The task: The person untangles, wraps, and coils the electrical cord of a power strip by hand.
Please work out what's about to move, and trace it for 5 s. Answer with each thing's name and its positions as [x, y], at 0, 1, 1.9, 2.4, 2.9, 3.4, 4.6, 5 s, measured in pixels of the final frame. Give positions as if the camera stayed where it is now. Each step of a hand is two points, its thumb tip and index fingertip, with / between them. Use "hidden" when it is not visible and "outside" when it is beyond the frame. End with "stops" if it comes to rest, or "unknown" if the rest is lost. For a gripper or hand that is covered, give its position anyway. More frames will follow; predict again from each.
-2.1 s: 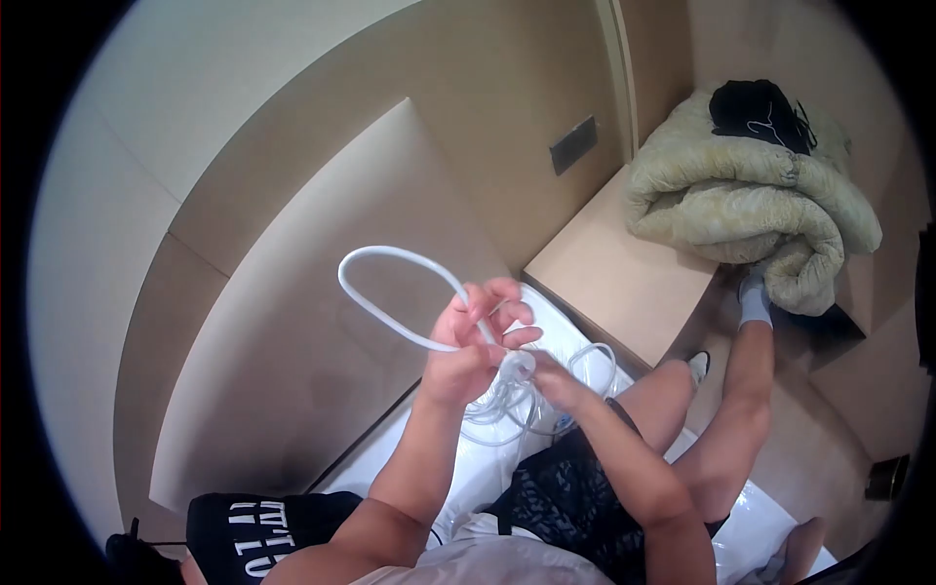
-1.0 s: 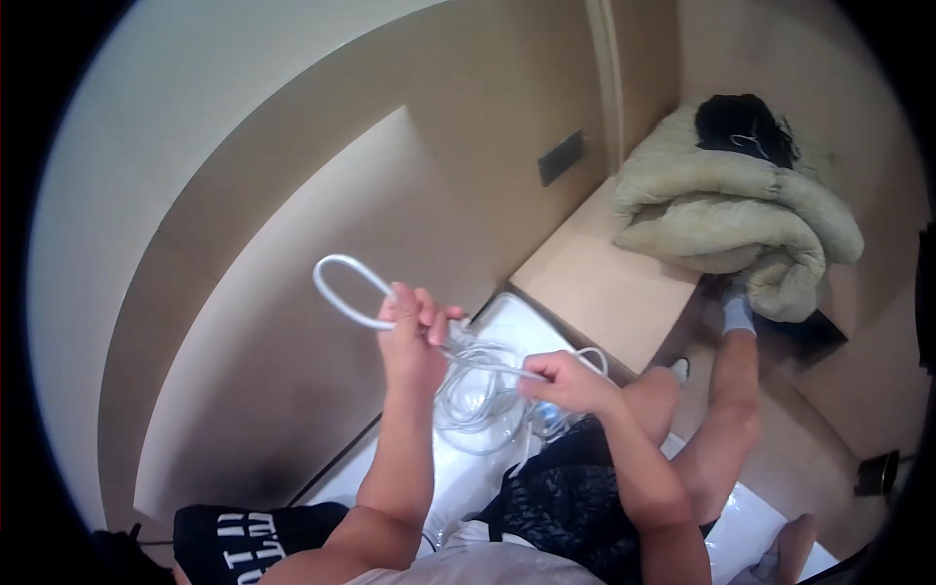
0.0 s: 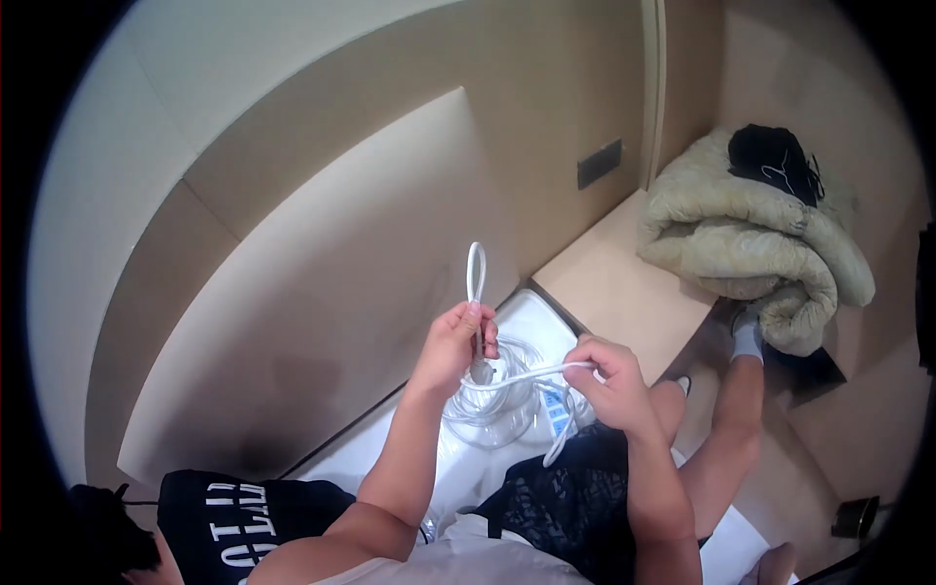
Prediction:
white power strip with long cord: [494, 385] [532, 370] [495, 363] [496, 366] [480, 370] [449, 368] [541, 372] [550, 377]
left hand: [475, 302]/[493, 318] [573, 389]/[568, 394] [337, 294]/[370, 308] [439, 299]/[490, 290] [288, 303]/[333, 299] [328, 286]/[395, 272] [549, 373]/[534, 388] [565, 400]/[547, 412]
right hand: [565, 372]/[568, 372] [574, 372]/[588, 353] [573, 343]/[573, 331] [544, 375]/[534, 349] [616, 332]/[610, 335] [609, 364]/[610, 317] [582, 363]/[595, 375] [606, 354]/[605, 371]

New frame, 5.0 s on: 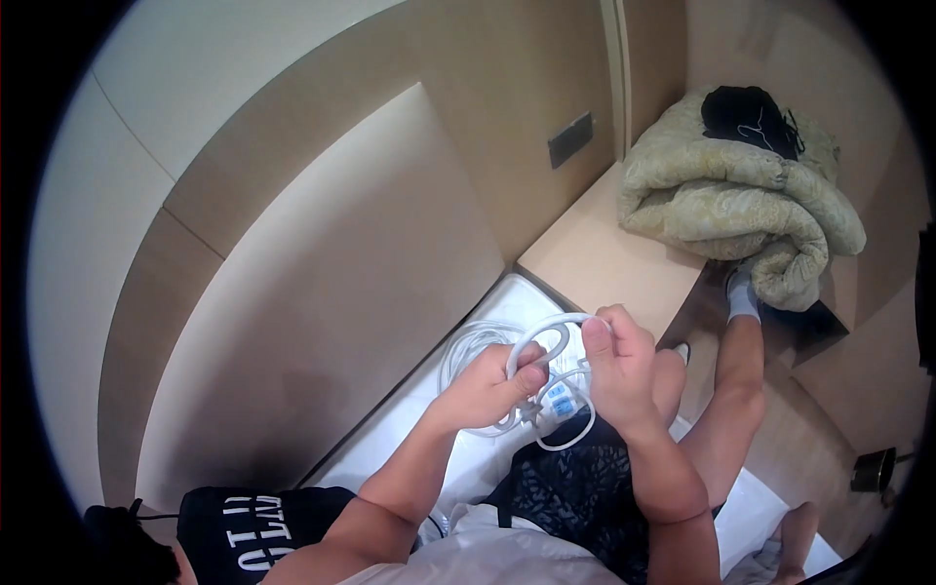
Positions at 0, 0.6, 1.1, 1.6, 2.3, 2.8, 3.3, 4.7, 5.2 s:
white power strip with long cord: [529, 351] [506, 318] [455, 337] [452, 338] [411, 339] [471, 369] [505, 375] [491, 350] [508, 346]
left hand: [545, 372]/[533, 388] [519, 309]/[529, 293] [375, 259]/[379, 238] [351, 265]/[364, 258] [298, 265]/[299, 269] [469, 308]/[455, 293] [528, 405]/[545, 386] [504, 344]/[513, 338] [458, 297]/[506, 310]
right hand: [582, 322]/[586, 340] [529, 352]/[543, 293] [489, 386]/[500, 334] [481, 394]/[480, 373] [547, 345]/[556, 344] [544, 345]/[552, 344] [530, 338]/[536, 332] [530, 370]/[523, 331] [537, 349]/[530, 341]

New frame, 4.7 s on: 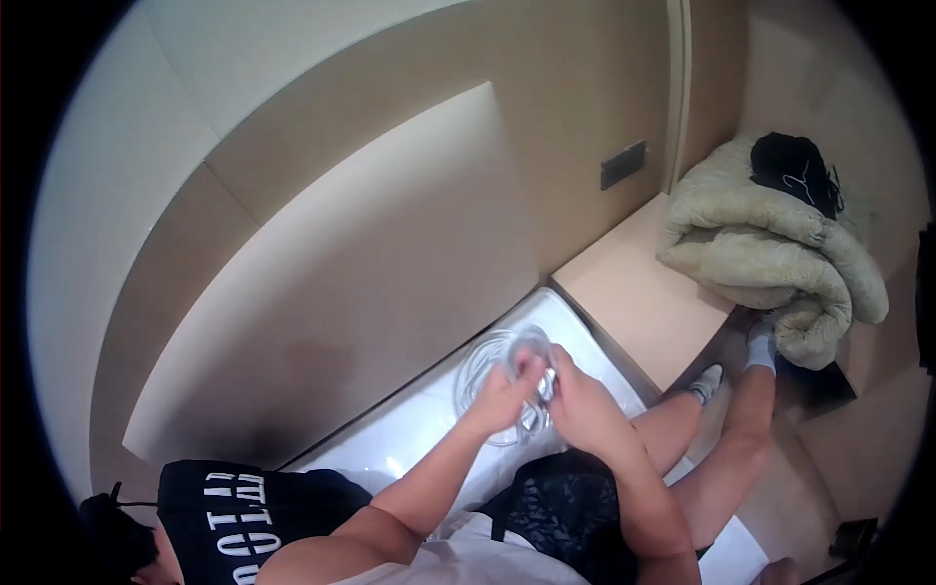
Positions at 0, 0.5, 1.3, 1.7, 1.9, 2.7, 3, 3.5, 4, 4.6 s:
white power strip with long cord: [524, 366] [542, 364] [511, 383] [490, 364] [451, 346] [503, 379] [493, 378] [477, 388] [500, 388] [496, 379]
left hand: [540, 362]/[547, 357] [504, 308]/[549, 329] [448, 329]/[484, 326] [423, 295]/[434, 299] [366, 296]/[385, 304] [500, 343]/[514, 328] [497, 389]/[531, 346] [453, 396]/[509, 364] [517, 385]/[540, 383] [501, 355]/[520, 345]
right hand: [559, 392]/[558, 351] [567, 371]/[561, 362] [571, 384]/[572, 377] [575, 401]/[576, 400] [575, 387]/[580, 386] [523, 374]/[528, 361] [524, 359]/[540, 334] [537, 386]/[528, 368] [559, 359]/[554, 367] [528, 385]/[538, 340]

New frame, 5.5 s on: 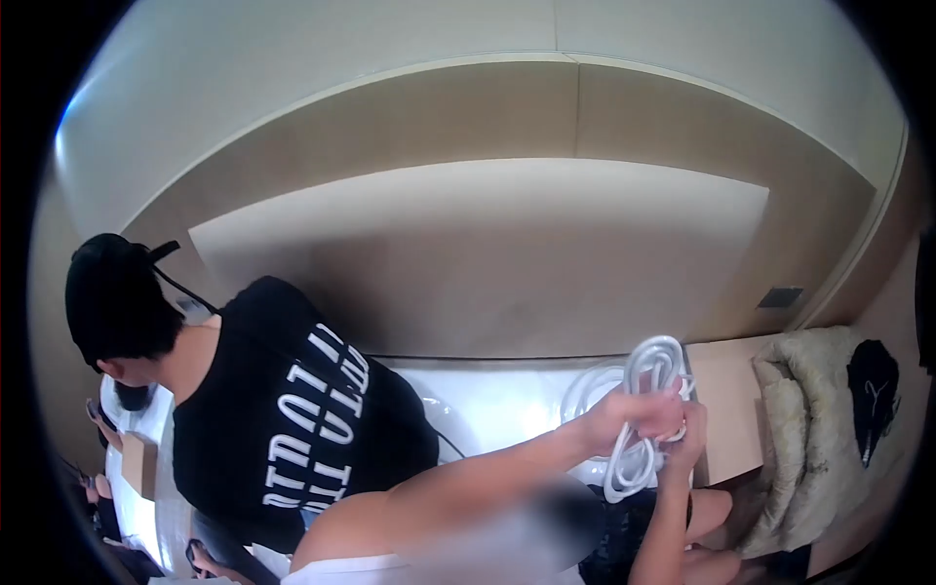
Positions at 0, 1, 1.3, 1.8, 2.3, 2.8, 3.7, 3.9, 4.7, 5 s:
white power strip with long cord: [643, 402] [626, 340] [616, 348] [649, 336] [638, 323] [662, 429] [656, 396] [668, 397] stops
left hand: [668, 393]/[673, 398] [581, 224]/[601, 229] [636, 278]/[650, 284] [661, 271]/[658, 266] [619, 256]/[620, 262] [702, 404]/[683, 392] [676, 384]/[700, 391] [685, 398]/[696, 407] [678, 402]/[688, 388] [681, 409]/[697, 388]
right hand: [675, 412]/[675, 414] [702, 451]/[722, 403] [707, 421]/[689, 429] [655, 429]/[654, 439] [648, 447]/[652, 454] [700, 428]/[704, 425] [688, 423]/[687, 422] [720, 405]/[709, 409] [702, 392]/[700, 382] [711, 396]/[705, 387]

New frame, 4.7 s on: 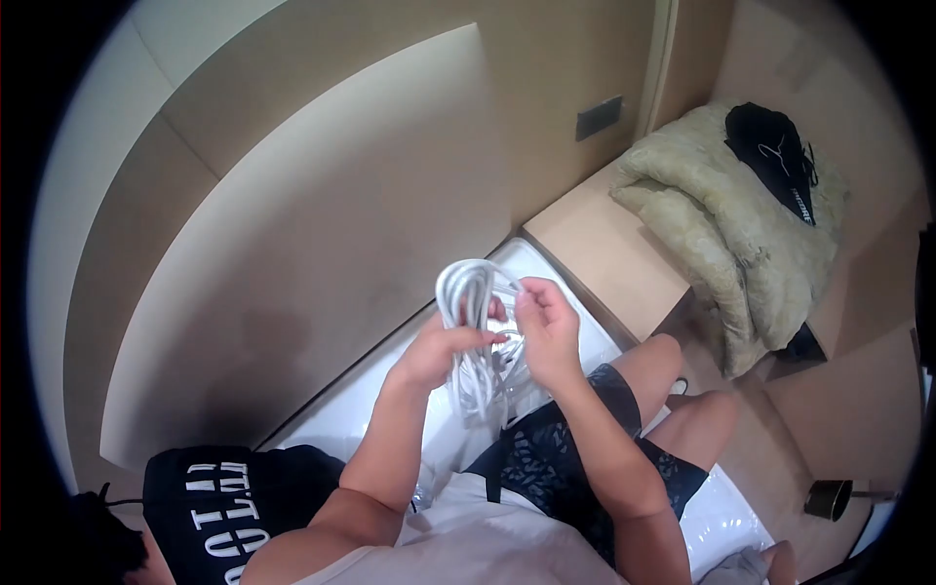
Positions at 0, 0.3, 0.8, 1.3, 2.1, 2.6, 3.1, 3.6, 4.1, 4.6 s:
white power strip with long cord: [471, 329] [471, 336] [468, 328] [461, 320] [399, 307] [393, 354] [414, 304] [491, 304] [572, 327] [619, 401]
left hand: [485, 333]/[496, 304] [485, 345]/[503, 300] [464, 321]/[490, 281] [456, 300]/[463, 270] [333, 262]/[343, 255] [291, 339]/[292, 322] [352, 279]/[359, 256] [439, 257]/[451, 237] [539, 273]/[545, 279] [610, 330]/[638, 364]
right hand: [517, 296]/[511, 285] [522, 302]/[511, 294] [518, 322]/[516, 318] [517, 351]/[486, 353] [485, 366]/[488, 366] [551, 295]/[550, 281] [601, 264]/[597, 260] [561, 385]/[567, 385] [622, 423]/[624, 414] [631, 384]/[654, 367]

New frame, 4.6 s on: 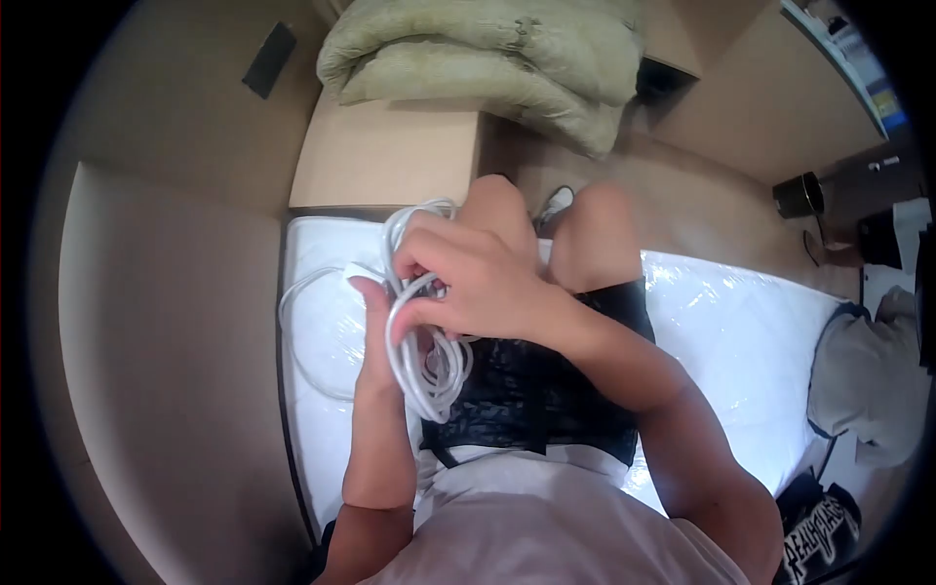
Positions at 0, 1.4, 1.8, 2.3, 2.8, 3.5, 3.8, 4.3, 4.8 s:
white power strip with long cord: [421, 336] [302, 335] [267, 353] [141, 456] [165, 440] [201, 487] [211, 545] [173, 532] [161, 470]
left hand: [350, 274]/[432, 263] [339, 371]/[332, 318] [279, 366]/[260, 330] [145, 465]/[117, 441] [146, 472]/[118, 442] [175, 551]/[158, 520] outside unknown
right hand: [404, 319]/[412, 280] [277, 245]/[287, 235] [302, 305]/[300, 291] [107, 229]/[100, 219] [200, 263]/[187, 235] [217, 262]/[222, 256] [343, 51]/[355, 54] [270, 199]/[283, 180] [298, 425]/[305, 423]

